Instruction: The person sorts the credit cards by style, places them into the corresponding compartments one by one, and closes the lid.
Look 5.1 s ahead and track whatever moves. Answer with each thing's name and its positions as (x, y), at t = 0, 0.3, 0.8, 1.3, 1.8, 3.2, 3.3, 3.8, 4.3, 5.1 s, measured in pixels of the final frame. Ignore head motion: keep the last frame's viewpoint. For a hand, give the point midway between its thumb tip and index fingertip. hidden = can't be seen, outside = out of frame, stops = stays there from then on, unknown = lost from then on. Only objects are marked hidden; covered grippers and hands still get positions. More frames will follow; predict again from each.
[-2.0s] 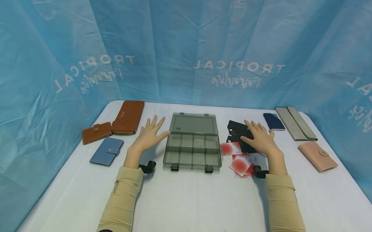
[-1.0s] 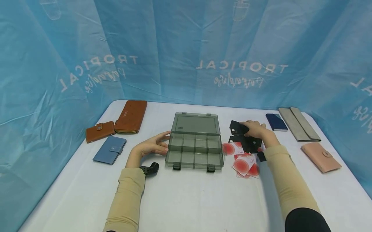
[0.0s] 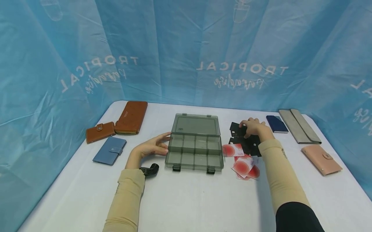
black credit card: (238, 129) (237, 129) (239, 128) (216, 126) (192, 135) (181, 146) stops
right hand: (238, 132) (239, 132) (239, 126) (216, 122) (192, 130) (184, 141) (185, 139) (217, 120) (230, 126) (230, 124)

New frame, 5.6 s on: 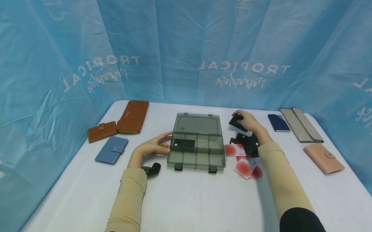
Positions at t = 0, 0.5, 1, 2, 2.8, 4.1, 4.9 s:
black credit card: (238, 123) (232, 122) (215, 127) (208, 144) stops
black credit card: (244, 139) (244, 139) (244, 139) (244, 139) hidden (251, 137) (215, 125)
right hand: (231, 118) (226, 114) (213, 121) (208, 141) (218, 136) (251, 138) (215, 122)

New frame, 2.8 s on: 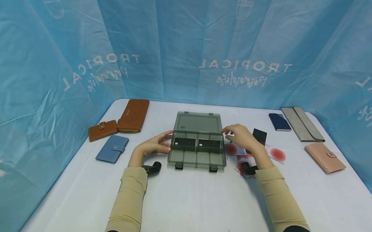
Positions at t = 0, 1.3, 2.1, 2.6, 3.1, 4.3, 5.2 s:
black credit card: hidden (252, 136) (215, 124) (188, 139) (183, 141) stops
right hand: (219, 135) (252, 137) (216, 121) (189, 133) (186, 137) (218, 128) (240, 140)

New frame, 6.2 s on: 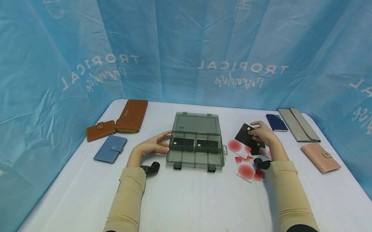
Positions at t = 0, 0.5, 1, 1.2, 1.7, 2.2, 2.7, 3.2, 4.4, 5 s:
black credit card: (247, 136) (233, 125) (213, 131) (208, 133) (209, 144) (208, 145) stops
black credit card: (258, 138) (258, 138) (258, 138) (258, 138) (258, 138) (258, 138) (258, 138) (253, 135) (250, 131) (199, 130)
right hand: (245, 127) (230, 115) (207, 121) (203, 127) (202, 138) (205, 139) (210, 134) (244, 134) (246, 122) (203, 126)

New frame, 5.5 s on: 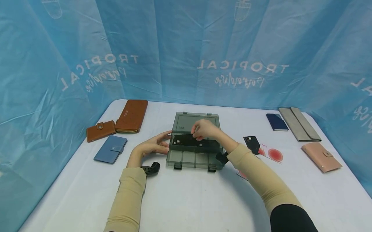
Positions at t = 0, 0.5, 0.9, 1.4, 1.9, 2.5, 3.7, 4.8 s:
black credit card: (252, 144) (252, 144) (252, 144) (252, 144) (251, 144) (252, 145) (211, 142) (209, 145)
right hand: (189, 135) (186, 138) (188, 138) (226, 129) (246, 140) (249, 146) (212, 138) (228, 140)

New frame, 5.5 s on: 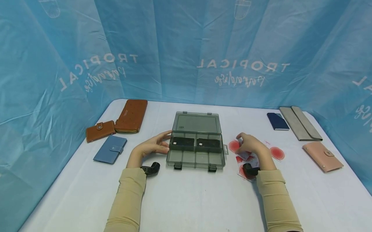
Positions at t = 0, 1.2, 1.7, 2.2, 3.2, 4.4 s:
red and white credit card: (238, 148) (204, 139) (182, 156) stops
red and white credit card: (244, 171) (244, 171) (244, 171) (244, 171) (247, 170) (219, 142)
right hand: (231, 145) (205, 133) (187, 151) (186, 154) (240, 163) (219, 139)

